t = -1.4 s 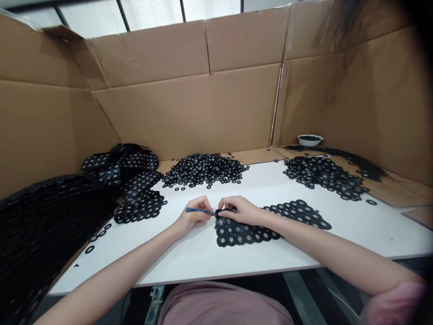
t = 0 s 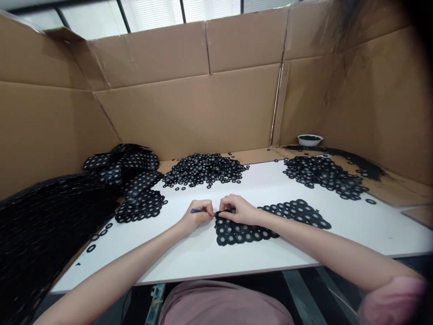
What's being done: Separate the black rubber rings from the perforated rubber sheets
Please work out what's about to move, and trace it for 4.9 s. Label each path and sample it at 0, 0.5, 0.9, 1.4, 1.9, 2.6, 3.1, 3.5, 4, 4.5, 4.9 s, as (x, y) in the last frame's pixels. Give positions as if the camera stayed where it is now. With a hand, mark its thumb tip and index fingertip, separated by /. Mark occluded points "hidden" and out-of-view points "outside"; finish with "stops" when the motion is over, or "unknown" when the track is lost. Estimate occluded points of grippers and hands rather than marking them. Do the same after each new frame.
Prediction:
small blue hand tool: (200, 211) (198, 214) (199, 216) (198, 221) stops
left hand: (212, 217)/(210, 217) (213, 221)/(209, 222) (213, 222)/(210, 223) (213, 223)/(209, 229) (216, 224)/(212, 228) (215, 225)/(210, 227) (214, 226)/(210, 231) (218, 229)/(212, 234) (216, 224)/(210, 228) (215, 228)/(211, 229) (214, 229)/(211, 231)
right hand: (221, 215)/(223, 214) (221, 223)/(222, 213) (221, 223)/(223, 215) (221, 224)/(223, 216) (222, 223)/(224, 217) (224, 230)/(225, 210) (224, 229)/(223, 211) (224, 230)/(222, 211) stops

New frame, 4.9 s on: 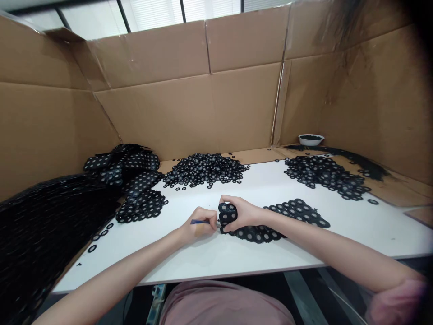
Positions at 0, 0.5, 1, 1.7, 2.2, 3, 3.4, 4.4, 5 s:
black perforated rubber sheet: (269, 228) (270, 229) (266, 230) (228, 250) (219, 241) (212, 240) (213, 239) (211, 241) (213, 245)
small blue hand tool: (200, 222) (201, 223) (174, 212) (142, 200) stops
left hand: (215, 230)/(211, 232) (216, 236)/(213, 235) (153, 189)/(159, 189) (219, 200)/(226, 194) (231, 212)/(230, 183) (214, 201)/(215, 188) (216, 201)/(220, 194) (214, 206)/(217, 207) (217, 207)/(215, 215)
right hand: (227, 232)/(225, 210) (226, 232)/(224, 210) (218, 219)/(221, 215) (179, 280)/(179, 269) outside/(166, 308) (223, 191)/(224, 185) (221, 195)/(221, 187) (211, 190)/(212, 200) (211, 189)/(215, 201)

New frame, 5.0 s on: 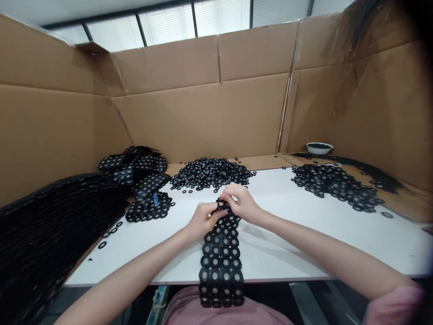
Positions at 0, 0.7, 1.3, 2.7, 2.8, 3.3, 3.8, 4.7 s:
left hand: (227, 211)/(224, 219) (225, 206)/(228, 203) (224, 205)/(227, 203) (232, 218)/(234, 215) (230, 217)/(233, 213) (230, 218)/(235, 211) (230, 219)/(231, 217) (230, 220)/(231, 216)
right hand: (221, 193)/(225, 204) (318, 161)/(318, 165) (248, 176)/(242, 174) (232, 201)/(238, 217) (231, 207)/(230, 209) (234, 206)/(232, 215) (233, 206)/(228, 208) (235, 201)/(232, 206)

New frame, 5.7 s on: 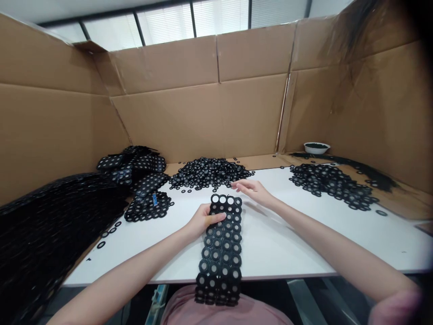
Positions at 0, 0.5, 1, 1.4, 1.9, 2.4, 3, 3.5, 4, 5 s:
black perforated rubber sheet: (222, 246) (221, 246) (220, 248) (222, 245) (227, 246) (227, 252) (211, 245) (210, 242) (210, 244) (211, 252)
left hand: (226, 216)/(228, 213) (225, 215)/(227, 212) (225, 214)/(226, 213) (224, 211)/(227, 209) (227, 210)/(229, 209) (230, 215)/(222, 224) (210, 201)/(213, 201) (206, 197)/(209, 196) (211, 202)/(215, 198) (222, 214)/(226, 210)
right hand: (237, 187)/(231, 186) (237, 194)/(241, 204) (238, 188)/(233, 185) (234, 197)/(237, 203) (225, 205)/(222, 198) (224, 204)/(225, 213) (217, 169)/(217, 177) (220, 174)/(217, 181) (220, 193)/(223, 180) (222, 201)/(228, 206)

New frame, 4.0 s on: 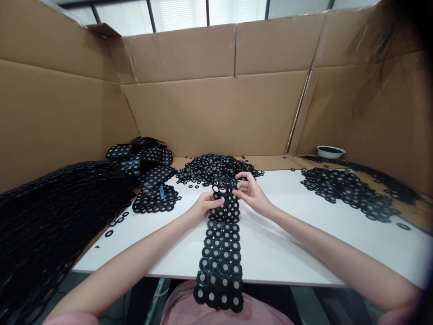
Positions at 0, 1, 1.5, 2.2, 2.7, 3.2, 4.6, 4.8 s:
black perforated rubber sheet: (222, 242) (223, 251) (224, 246) (224, 245) (228, 241) (228, 250) (228, 247) (226, 244)
left hand: (224, 199)/(227, 195) (236, 213)/(240, 208) (234, 210)/(237, 201) (233, 207)/(236, 198) (232, 206)/(233, 204) (235, 209)/(237, 207) (236, 213)/(240, 207) (234, 208)/(236, 202)
right hand: (234, 190)/(236, 178) (236, 199)/(242, 204) (241, 182)/(246, 188) (238, 188)/(233, 184) (241, 184)/(240, 173) (229, 198)/(225, 195) (264, 165)/(259, 175) (251, 173)/(244, 177)

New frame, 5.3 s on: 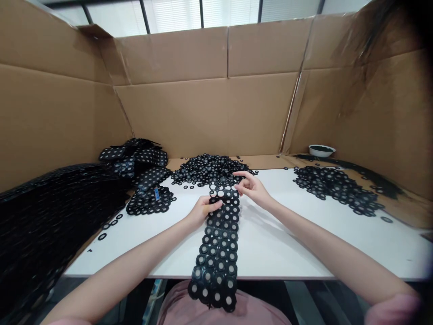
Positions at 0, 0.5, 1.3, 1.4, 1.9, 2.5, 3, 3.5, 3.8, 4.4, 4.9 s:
left hand: (224, 202)/(225, 203) (227, 207)/(230, 201) (228, 208)/(229, 206) (228, 208)/(229, 208) (228, 208)/(232, 202) (226, 208)/(233, 198) (227, 205)/(229, 203) (228, 207)/(229, 211) (228, 204)/(229, 208) (232, 209)/(224, 219) (232, 210)/(235, 213)
right hand: (236, 185)/(233, 174) (236, 185)/(233, 180) (233, 193)/(232, 201) (232, 192)/(232, 200) (237, 179)/(236, 187) (238, 177)/(232, 177) (227, 196)/(225, 195) (246, 169)/(245, 175) (236, 177)/(231, 172) (223, 198)/(220, 204) (243, 176)/(240, 184)

